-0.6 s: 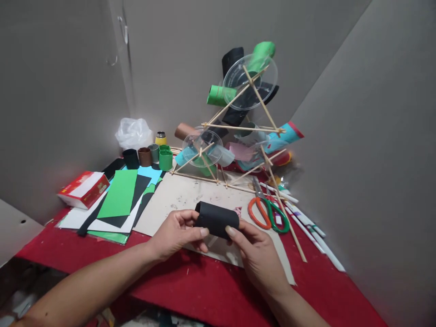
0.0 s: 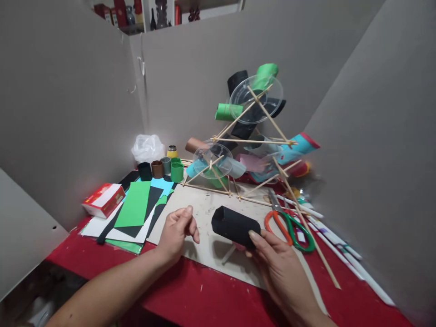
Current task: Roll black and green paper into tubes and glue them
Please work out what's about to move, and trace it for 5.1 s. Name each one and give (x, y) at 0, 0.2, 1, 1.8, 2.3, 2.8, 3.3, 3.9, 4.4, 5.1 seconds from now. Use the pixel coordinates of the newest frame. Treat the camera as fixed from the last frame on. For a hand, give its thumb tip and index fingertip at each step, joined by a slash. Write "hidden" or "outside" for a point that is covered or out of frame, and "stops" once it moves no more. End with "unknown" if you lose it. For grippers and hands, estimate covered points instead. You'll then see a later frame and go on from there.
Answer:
black paper tube: (236, 227) (237, 226) (233, 230) (242, 237) (239, 239) (240, 238) (233, 231) (225, 225) (226, 226) (233, 227)
left hand: (196, 206)/(194, 229) (198, 208)/(201, 226) (218, 227)/(210, 230) (225, 234)/(219, 240) (226, 240)/(219, 251) (230, 243)/(220, 247) (223, 232)/(213, 238) (215, 224)/(207, 236) (216, 226)/(214, 235) (226, 245)/(223, 228)
right hand: (250, 233)/(245, 232) (249, 232)/(243, 233) (246, 233)/(244, 245) (242, 235)/(232, 229) (237, 240)/(225, 232) (236, 240)/(225, 231) (243, 235)/(232, 231) (247, 232)/(237, 231) (245, 231)/(240, 239) (253, 226)/(246, 235)

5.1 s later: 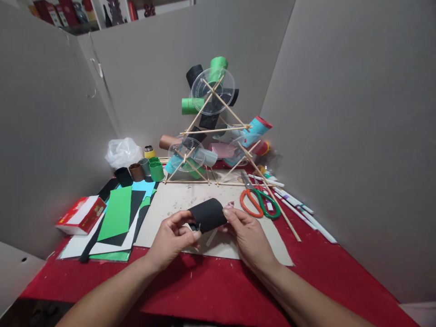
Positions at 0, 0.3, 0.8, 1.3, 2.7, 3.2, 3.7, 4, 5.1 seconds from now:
black paper tube: (207, 215) (217, 209) (210, 216) (211, 215) (181, 216) (184, 214) (193, 273) (191, 265) (203, 221)
left hand: (202, 233)/(199, 218) (172, 205)/(170, 204) (197, 223)/(195, 222) (171, 200)/(177, 200) (191, 210)/(183, 188) (192, 221)/(189, 192) (197, 269)/(209, 212) (201, 256)/(208, 214) (196, 223)/(193, 239)
right hand: (223, 210)/(220, 219) (235, 204)/(230, 209) (228, 210)/(224, 220) (225, 209)/(221, 209) (214, 219)/(210, 216) (214, 218)/(209, 218) (209, 239)/(199, 237) (207, 246)/(210, 260) (218, 216)/(222, 232)

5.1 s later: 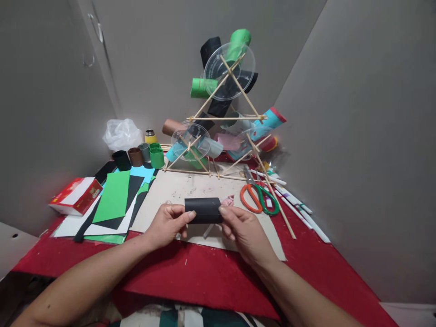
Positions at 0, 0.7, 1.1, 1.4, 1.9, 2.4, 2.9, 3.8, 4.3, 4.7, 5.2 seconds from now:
black paper tube: (203, 211) (200, 212) (205, 215) (194, 195) (182, 203) (187, 206) (181, 203) (182, 200) (189, 206) (196, 219) (194, 221)
left hand: (196, 213)/(191, 228) (198, 214)/(200, 219) (201, 219)/(201, 227) (191, 208)/(186, 220) (187, 210)/(186, 202) (198, 219)/(199, 192) (186, 205)/(179, 170) (191, 216)/(183, 182) (197, 223)/(186, 183) (202, 241)/(196, 192) (200, 243)/(198, 194)
right hand: (220, 208)/(221, 223) (225, 207)/(216, 219) (209, 220)/(211, 230) (222, 206)/(214, 200) (221, 207)/(213, 199) (222, 208)/(212, 205) (222, 209)/(212, 208) (216, 212)/(209, 212) (209, 221)/(207, 200) (201, 232)/(197, 235) (201, 233)/(202, 241)

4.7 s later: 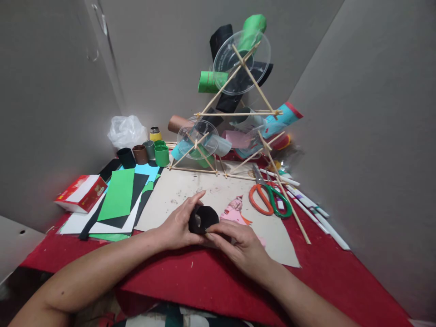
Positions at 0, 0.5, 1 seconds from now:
black paper tube: (203, 221) (201, 223) (188, 202)
left hand: (209, 244)/(204, 192) (208, 246)/(205, 194) (203, 220)/(185, 177)
right hand: (209, 234)/(204, 237) (209, 235)/(209, 243) (215, 228)/(210, 209)

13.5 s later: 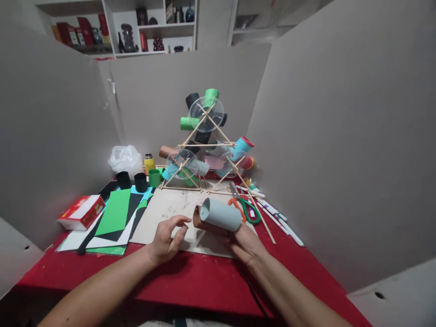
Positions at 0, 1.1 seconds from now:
pair of grey and brown paper tubes: (218, 217) (194, 228)
left hand: (186, 231)/(190, 221) (183, 230)/(174, 233)
right hand: (216, 218)/(217, 220) (191, 239)/(191, 227)

